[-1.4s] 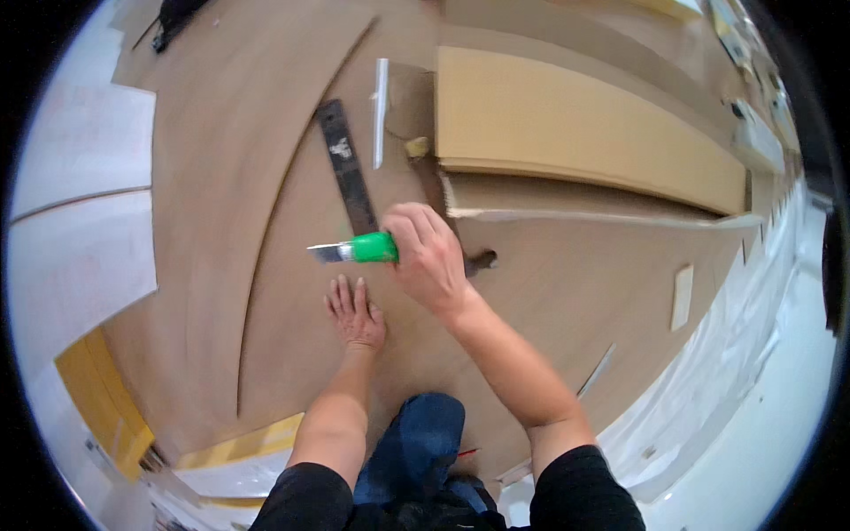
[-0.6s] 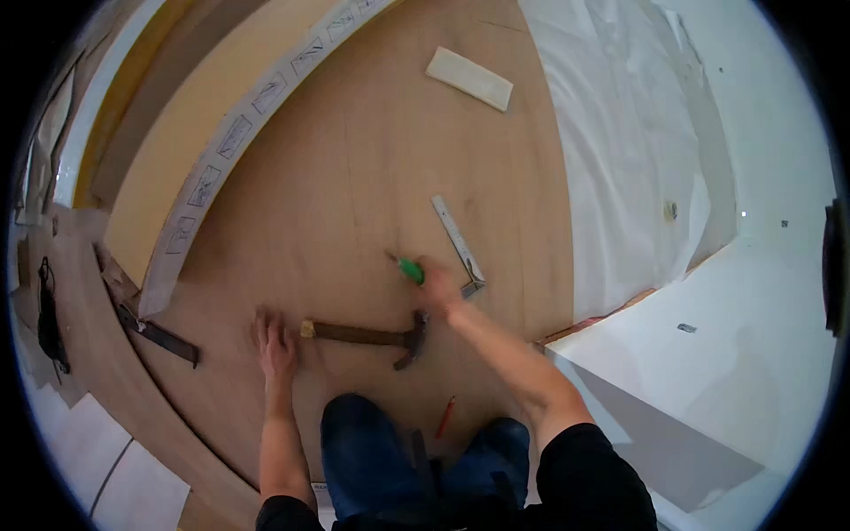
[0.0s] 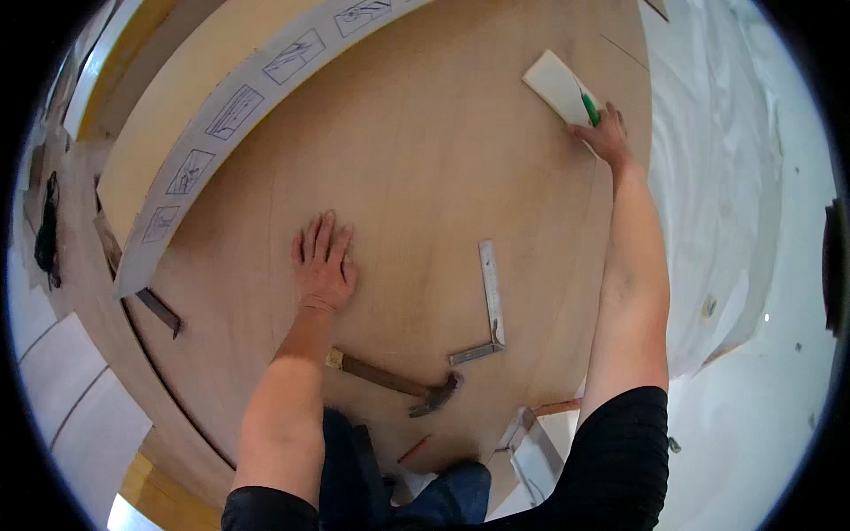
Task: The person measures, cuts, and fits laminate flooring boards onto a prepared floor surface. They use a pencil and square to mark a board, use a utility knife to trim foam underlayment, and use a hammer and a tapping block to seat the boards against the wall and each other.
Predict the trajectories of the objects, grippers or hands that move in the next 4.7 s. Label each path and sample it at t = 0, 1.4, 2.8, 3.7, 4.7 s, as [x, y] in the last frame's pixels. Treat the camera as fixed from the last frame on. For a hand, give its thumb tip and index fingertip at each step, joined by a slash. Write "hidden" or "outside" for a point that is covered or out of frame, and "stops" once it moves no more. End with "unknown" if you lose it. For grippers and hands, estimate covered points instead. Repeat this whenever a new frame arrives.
green utility knife: [590, 108] [445, 418] [464, 508] stops
claw hammer: [396, 381] [402, 435] outside outside [545, 510]
white tapping block: [560, 89] [458, 423] [463, 451] [519, 499] [518, 491]
left hand: [341, 259]/[343, 226] [366, 413]/[354, 399] [444, 463]/[466, 448] [507, 483]/[533, 477] [515, 477]/[529, 475]
right hand: [569, 126]/[595, 109] [442, 431]/[465, 424] outside outside [536, 494]/[540, 488]

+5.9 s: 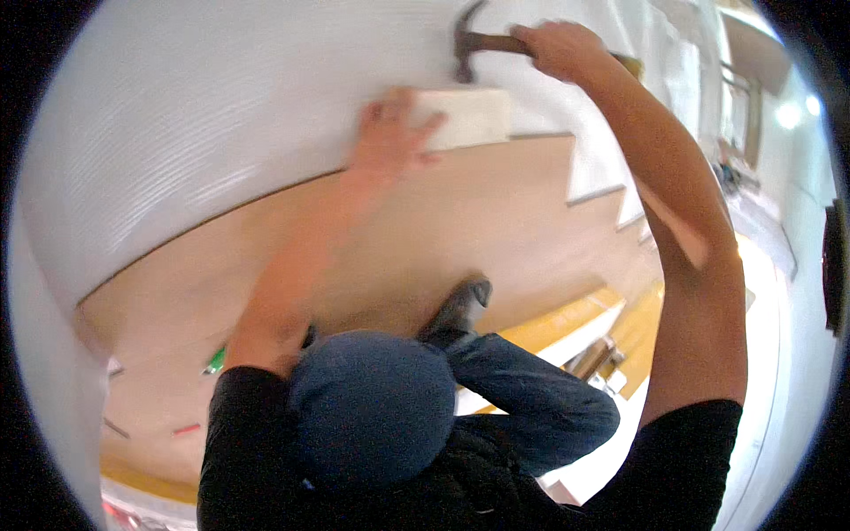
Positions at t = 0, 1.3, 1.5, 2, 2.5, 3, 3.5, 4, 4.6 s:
green utility knife: [216, 360] [216, 360] [216, 360] [216, 360] [216, 360] [202, 375] [105, 329] [102, 337] hidden
claw hammer: [518, 45] [222, 85] [342, 124] [402, 192] [378, 161] stops
white tapping block: [454, 119] [168, 216] [170, 213] [205, 401] [259, 411] [251, 435] stops
strip of white foam underlayment: hidden hidden hidden hidden hidden [97, 336] [105, 332] [111, 318] [130, 307]
left hand: [437, 156]/[442, 116] [163, 204]/[137, 177] [161, 199]/[143, 180] [219, 411]/[216, 404] [262, 422]/[254, 423] [205, 397]/[198, 391] [145, 347]/[142, 338] [126, 346]/[129, 347] [131, 349]/[138, 346]
right hand: [538, 53]/[529, 40] [248, 100]/[231, 72] [353, 148]/[350, 125] [318, 174]/[311, 134] [271, 333]/[249, 319] [216, 341]/[203, 336] [112, 293]/[101, 289] [107, 307]/[97, 297] [93, 304]/[87, 299]

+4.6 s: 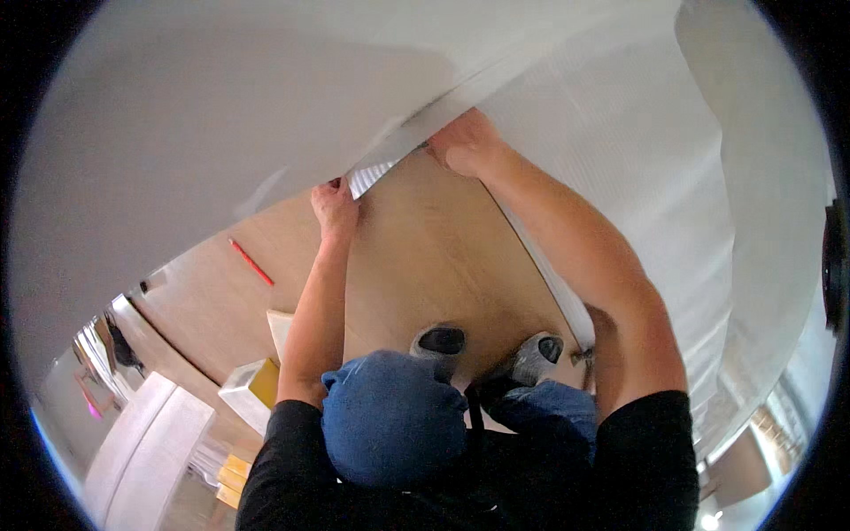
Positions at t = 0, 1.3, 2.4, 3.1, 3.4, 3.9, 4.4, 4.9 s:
green utility knife: hidden hidden hidden [683, 16] [697, 20] [729, 56] [657, 115] [634, 118]
strip of white foam underlayment: [385, 159] [387, 169] [429, 100] [501, 48] [501, 50] [485, 58] [455, 84] [312, 224]
left hand: [345, 174]/[345, 180] [333, 203]/[327, 198] [413, 110]/[411, 120] [533, 31]/[519, 50] [527, 32]/[514, 50] [506, 49]/[505, 63] [460, 95]/[465, 113] [264, 250]/[267, 243]
right hand: [423, 134]/[416, 115] [461, 113]/[456, 95] [576, 36]/[571, 33] [640, 33]/[635, 26] [680, 29]/[677, 25] [711, 81]/[714, 83] [624, 146]/[634, 133] [613, 141]/[623, 129]

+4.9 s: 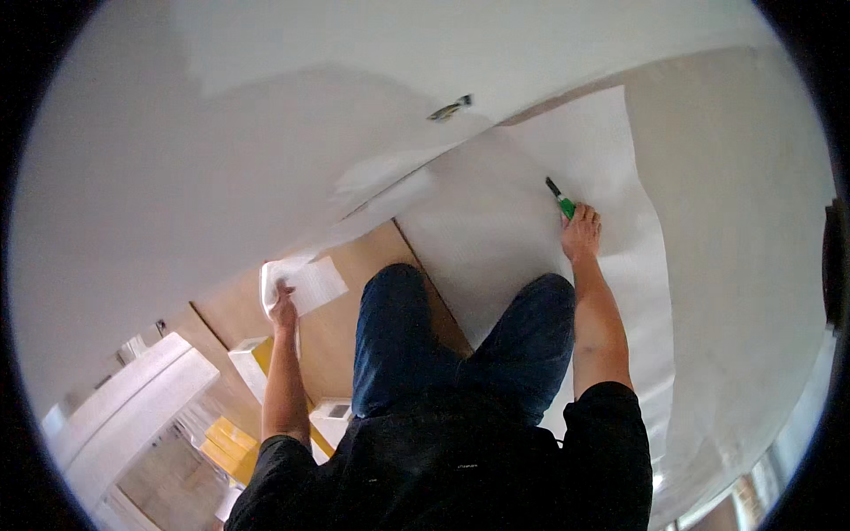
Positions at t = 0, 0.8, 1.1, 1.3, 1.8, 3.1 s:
green utility knife: [563, 202] [554, 271] [589, 303] [580, 282] [553, 308] [524, 280]
strip of white foam underlayment: [308, 272] [298, 406] [318, 402] [312, 403] [235, 410] [241, 419]
left hand: [270, 290]/[273, 284] [315, 419]/[319, 415] [325, 413]/[337, 409] [314, 416]/[328, 416] [209, 414]/[210, 405] [268, 400]/[276, 398]
right hand: [559, 216]/[572, 203] [552, 285]/[567, 269] [579, 310]/[596, 296] [568, 291]/[581, 288] [550, 308]/[554, 321] [514, 281]/[523, 276]

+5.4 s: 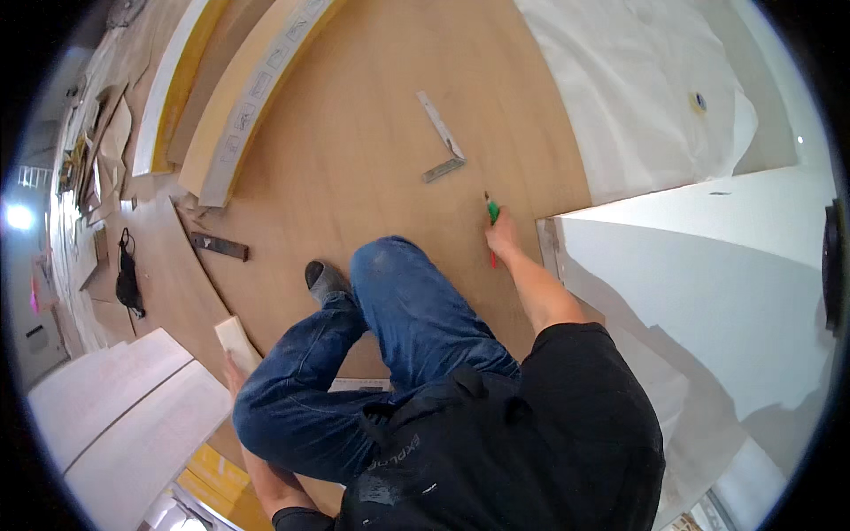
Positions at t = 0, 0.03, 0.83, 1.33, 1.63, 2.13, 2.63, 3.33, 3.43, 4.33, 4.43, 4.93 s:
green utility knife: [493, 210] [493, 208] [482, 162] stops
white tapping block: [238, 345] [239, 347] [318, 156] [335, 124] [322, 125] stops
red pencil: [493, 256] [488, 252] [451, 212] stops
notched laminate board: [534, 113] [534, 113] [534, 113] [534, 113] [534, 113] [534, 113] [508, 84] [511, 76] [509, 77] [541, 52] [535, 40] [463, 17]
left hand: [252, 365]/[219, 342] [255, 369]/[222, 347] [313, 184]/[304, 144] [357, 104]/[352, 82] [420, 51]/[419, 38] [422, 61]/[423, 48] [424, 66]/[427, 52] [423, 66]/[425, 52] [424, 67]/[427, 52] [426, 62]/[428, 49] stops
right hand: [486, 226]/[495, 222] [484, 219]/[494, 216] [476, 173]/[493, 175] [513, 164]/[532, 167] [542, 136]/[561, 138] [547, 107]/[562, 112] [561, 102]/[564, 118] [561, 104]/[564, 124] [559, 103]/[564, 123] [588, 80]/[590, 102] [584, 66]/[585, 88] [496, 21]/[504, 37]

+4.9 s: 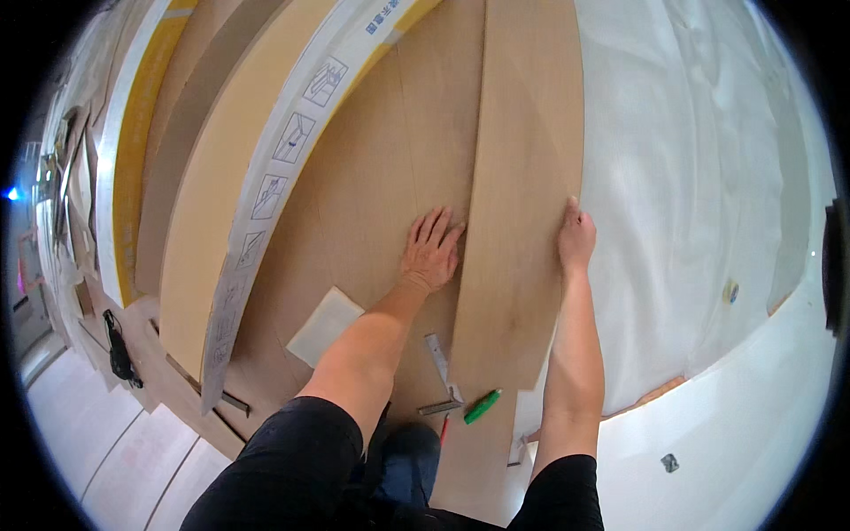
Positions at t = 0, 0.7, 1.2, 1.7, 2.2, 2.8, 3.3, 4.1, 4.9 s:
notched laminate board: [525, 186] [450, 208] [386, 160] [362, 178] stops
full laminate board with tan underside: [215, 179] [215, 179] [215, 179] [206, 189] [140, 252] [135, 383] hidden outside [502, 485]
left hand: [454, 250]/[459, 225] [223, 320]/[221, 311] [234, 297]/[201, 258] [230, 305]/[215, 277] [178, 316]/[174, 296] [139, 376]/[140, 370] [90, 460]/[81, 435] outside [296, 249]/[301, 250]
right hand: [570, 204]/[569, 221] [507, 206]/[524, 186] [416, 175]/[441, 165] [432, 317]/[457, 305] [442, 461]/[462, 461] [411, 509]/[430, 507] outside outside outside

